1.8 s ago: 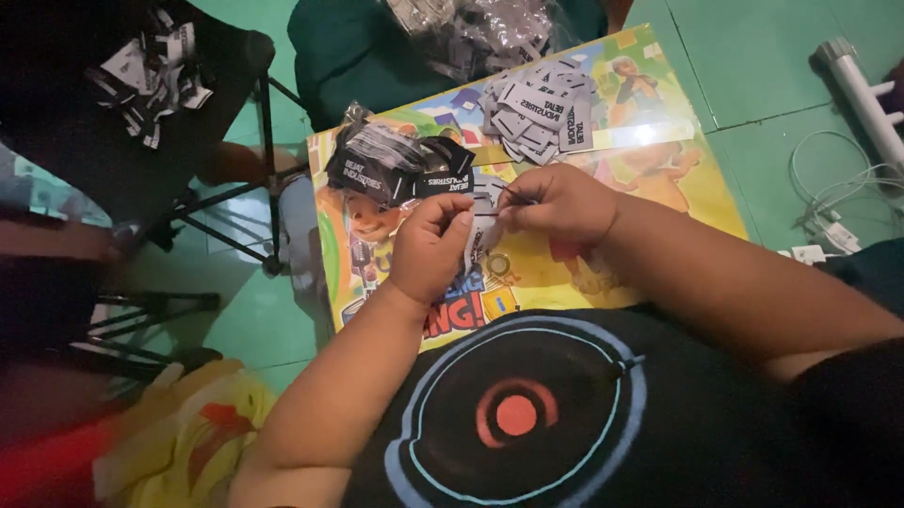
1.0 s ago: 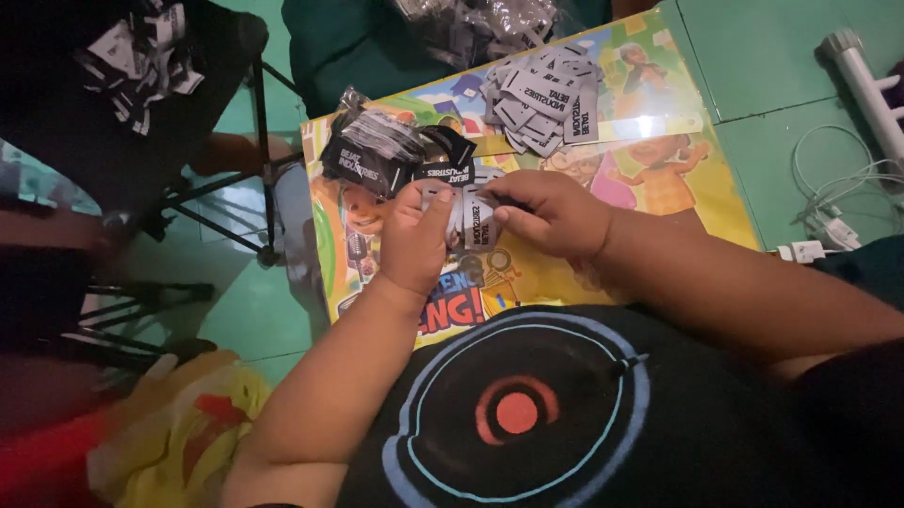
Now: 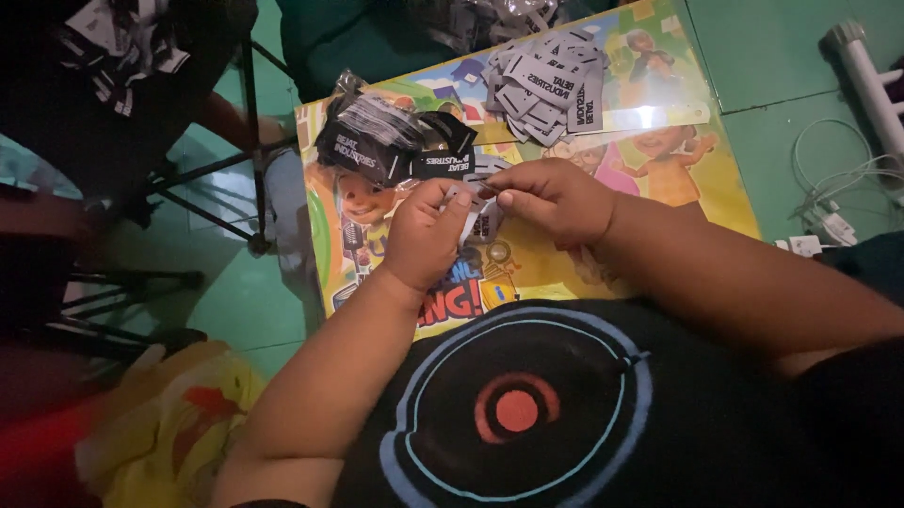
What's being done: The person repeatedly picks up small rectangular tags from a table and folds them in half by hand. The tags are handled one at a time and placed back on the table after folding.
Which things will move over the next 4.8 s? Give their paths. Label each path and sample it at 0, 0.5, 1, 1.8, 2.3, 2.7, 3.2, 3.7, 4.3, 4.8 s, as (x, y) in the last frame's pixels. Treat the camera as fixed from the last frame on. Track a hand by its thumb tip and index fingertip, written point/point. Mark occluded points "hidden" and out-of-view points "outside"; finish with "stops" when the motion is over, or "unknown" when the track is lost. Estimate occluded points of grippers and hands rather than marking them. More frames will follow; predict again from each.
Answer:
grey printed fabric tag: (480, 214) (477, 216) (477, 216) (479, 217) (478, 215) (478, 216) (492, 211) (542, 96) stops
grey printed fabric tag: hidden hidden hidden hidden hidden hidden hidden (491, 188) (473, 192) (473, 201)
small metal snips: (494, 189) (497, 197) (494, 198) (497, 198) (494, 196) (494, 195) (514, 205) (510, 189) (505, 172) (507, 176)
left hand: (465, 188)/(472, 190) (468, 196)/(476, 202) (471, 201)/(475, 203) (468, 196)/(476, 206) (470, 195)/(477, 204) (468, 195)/(478, 203) (476, 203)/(489, 189) (486, 228)/(493, 207) (477, 207)/(468, 192) (464, 215)/(459, 178)
right hand: (504, 194)/(484, 189) (493, 206)/(479, 192) (496, 206)/(475, 198) (495, 205)/(477, 199) (496, 200)/(477, 195) (496, 201)/(480, 194) (493, 228)/(494, 198) (565, 87)/(562, 96) (510, 182)/(503, 161) (497, 188)/(506, 170)

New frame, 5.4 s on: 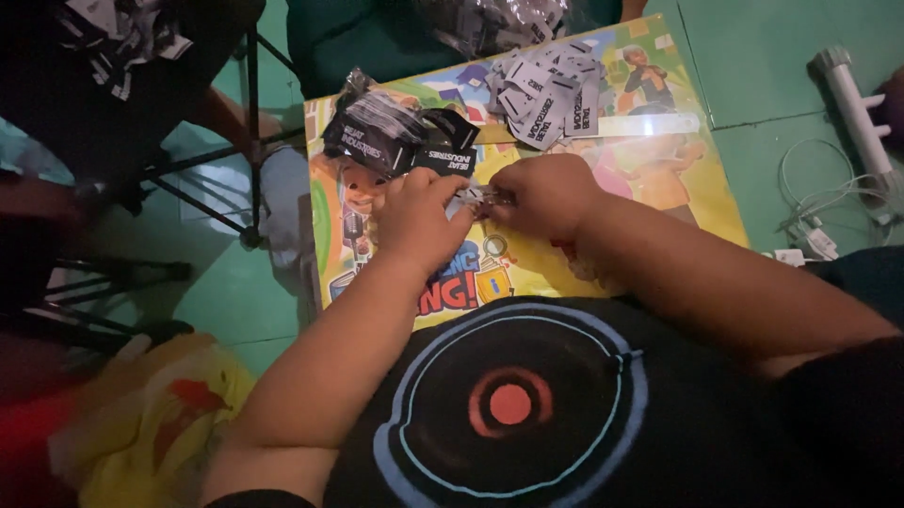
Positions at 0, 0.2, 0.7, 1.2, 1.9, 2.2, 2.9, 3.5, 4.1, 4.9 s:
small metal snips: (497, 198) (494, 193) (505, 155) (493, 182) (493, 192) (492, 196) (493, 196) (493, 194) (493, 198) (495, 190)
left hand: (469, 209)/(463, 187) (470, 205)/(463, 188) (430, 176)/(437, 169) (455, 182)/(454, 179) (476, 196)/(465, 184) (480, 200)/(468, 185) (477, 200)/(466, 188) (477, 193)/(474, 189) stops
right hand: (493, 207)/(494, 194) (499, 201)/(500, 186) (515, 160)/(503, 155) (503, 180)/(481, 182) (496, 197)/(478, 190) (499, 204)/(480, 196) (496, 203)/(478, 190) (495, 203)/(479, 192) (495, 205)/(482, 194) (499, 192)/(485, 192)

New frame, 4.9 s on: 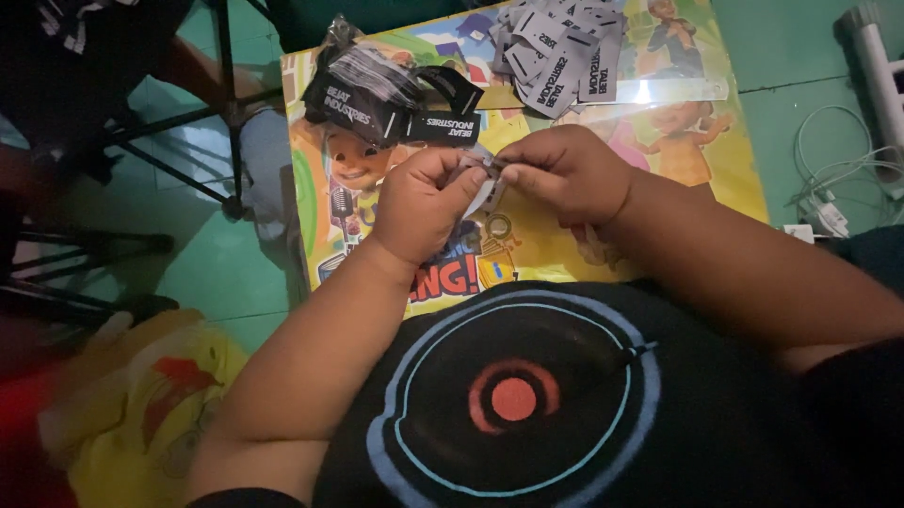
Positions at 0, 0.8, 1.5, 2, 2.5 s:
right hand: (506, 166)/(489, 164) (504, 181)/(489, 166) (498, 181)/(486, 171) (497, 184)/(485, 171) (498, 177)/(486, 170)

